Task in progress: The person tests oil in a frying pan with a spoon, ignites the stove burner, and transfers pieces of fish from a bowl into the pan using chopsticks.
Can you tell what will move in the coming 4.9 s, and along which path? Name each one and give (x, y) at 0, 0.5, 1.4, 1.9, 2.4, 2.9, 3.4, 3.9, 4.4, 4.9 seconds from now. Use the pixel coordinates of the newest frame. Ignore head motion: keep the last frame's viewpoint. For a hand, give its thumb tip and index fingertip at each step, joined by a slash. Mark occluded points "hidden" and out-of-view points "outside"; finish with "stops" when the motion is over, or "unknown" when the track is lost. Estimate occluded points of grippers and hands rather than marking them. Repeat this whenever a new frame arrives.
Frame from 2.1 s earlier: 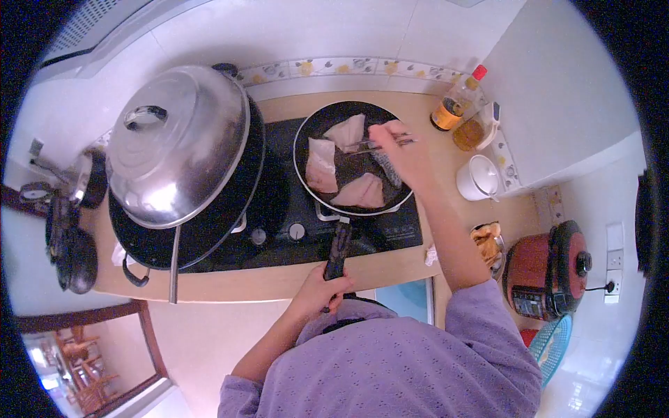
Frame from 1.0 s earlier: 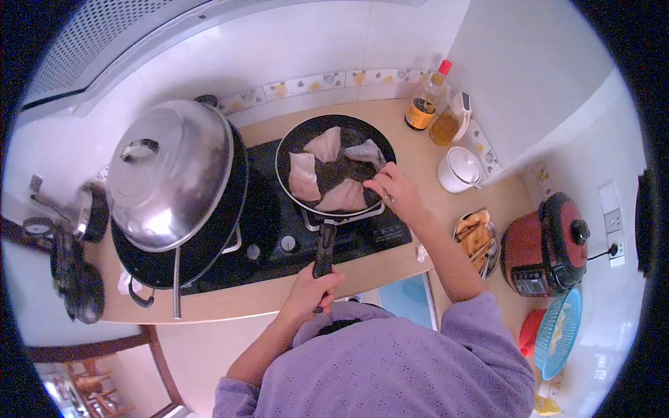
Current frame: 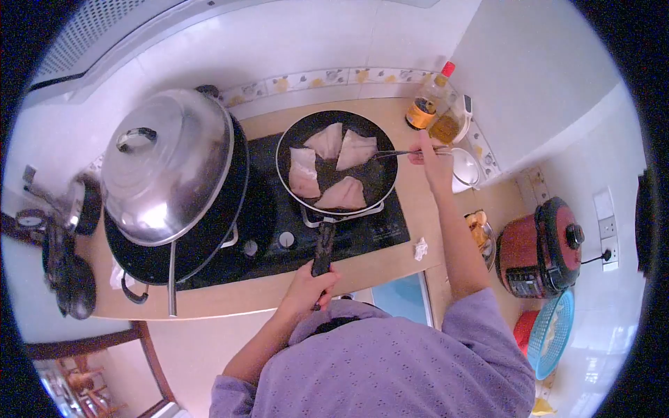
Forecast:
metal chopsticks: (410, 153) (385, 138) (384, 138) (392, 136) (368, 146) (398, 137) (388, 143) (390, 159) (388, 127) (394, 133)
raw fish piece: (355, 150) (356, 150) (360, 160) (364, 169) (369, 167) (366, 154) stops
right hand: (420, 136)/(413, 148) (387, 132)/(388, 133) (383, 124)/(384, 135) (384, 123)/(386, 128) (360, 141)/(363, 143) (393, 123)/(397, 130) (390, 131)/(390, 136) (394, 147)/(392, 151) (393, 121)/(391, 127) (392, 122)/(393, 129)

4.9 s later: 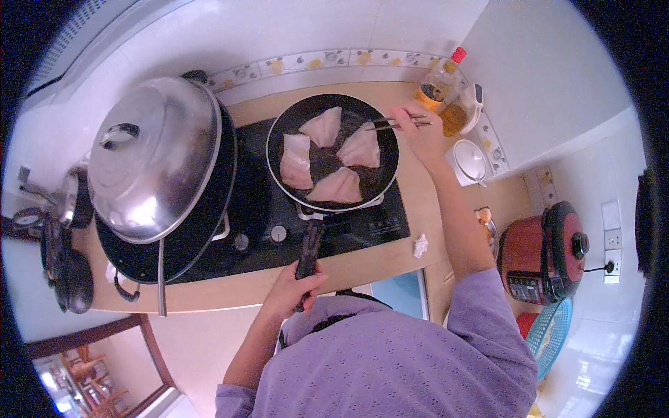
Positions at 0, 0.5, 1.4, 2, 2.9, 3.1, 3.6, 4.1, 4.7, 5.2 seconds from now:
black frying pan: (332, 153) (333, 155) (333, 155) (333, 155) (333, 155) (333, 155) (338, 152) (345, 148) (347, 146) (351, 143)
metal chopsticks: (397, 123) (401, 171) (395, 151) (402, 160) (399, 163) (412, 167) (426, 167) (432, 159) (436, 156) (444, 162)
left hand: (325, 277)/(318, 273) (287, 292)/(278, 270) unknown
right hand: (396, 112)/(396, 119) (413, 157)/(408, 163) (394, 141)/(396, 142) (406, 142)/(404, 149) (404, 153)/(402, 156) (416, 159)/(412, 162) (437, 160)/(431, 165) (444, 149)/(438, 154) (447, 147)/(439, 149) (456, 154)/(448, 157)

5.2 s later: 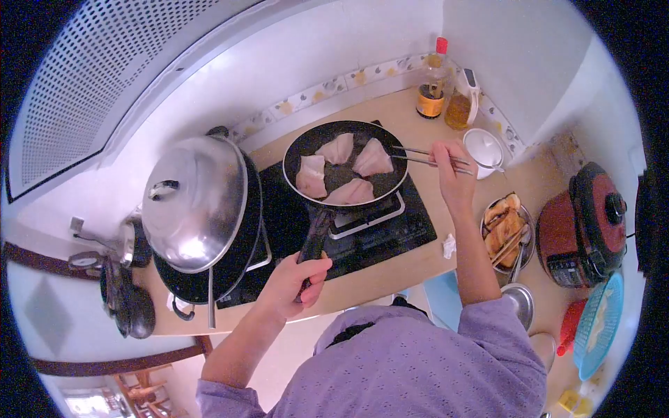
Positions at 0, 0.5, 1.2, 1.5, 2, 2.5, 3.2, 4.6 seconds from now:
black frying pan: (345, 163) (336, 162) (341, 172) (342, 171) (342, 171) (344, 171) stops
metal chopsticks: (431, 158) (414, 150) (377, 181) (354, 170) (349, 172) (377, 170) (430, 226) (508, 346)
left hand: (327, 259)/(317, 269) (317, 277)/(318, 271) (345, 288)/(339, 283) (346, 286)/(340, 282) (348, 286)/(341, 281) (348, 287)/(342, 282) (351, 291)/(350, 288) (483, 362)/(478, 351)
right hand: (439, 147)/(434, 152) (426, 142)/(418, 151) (379, 168)/(376, 177) (350, 158)/(349, 163) (341, 160)/(341, 168) (378, 156)/(376, 163) (455, 230)/(441, 231) unknown

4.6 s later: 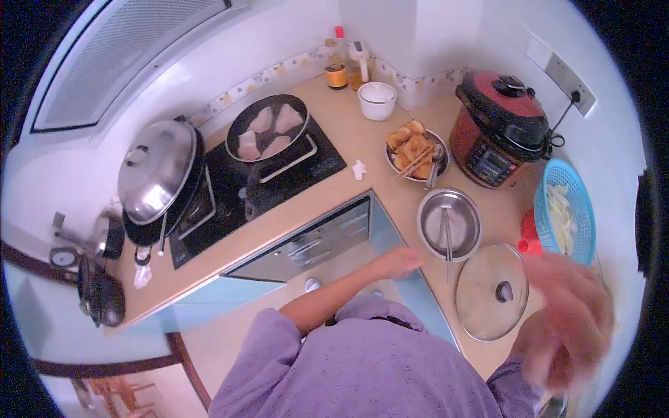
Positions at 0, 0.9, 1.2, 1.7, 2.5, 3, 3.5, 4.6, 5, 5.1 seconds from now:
black frying pan: (268, 129) (268, 129) (268, 129) (268, 129) (268, 129) (268, 129) (247, 127) (246, 118) (256, 123) (257, 123)
left hand: (419, 260)/(416, 258) (80, 315)/(71, 308) (207, 337)/(208, 330) (234, 343)/(233, 342) (239, 329)/(239, 328) (242, 332)/(242, 332) (241, 327)/(242, 325) (250, 333)/(251, 331) (247, 335)/(248, 334) (244, 334)/(245, 333)
right hand: (538, 302)/(551, 277) (322, 283)/(324, 281) (252, 215)/(249, 199) (237, 199)/(239, 184) (263, 212)/(265, 196) (273, 196)/(270, 195) (240, 175)/(239, 186) (240, 151)/(248, 160) (265, 170)/(269, 180) (266, 174)/(273, 185)

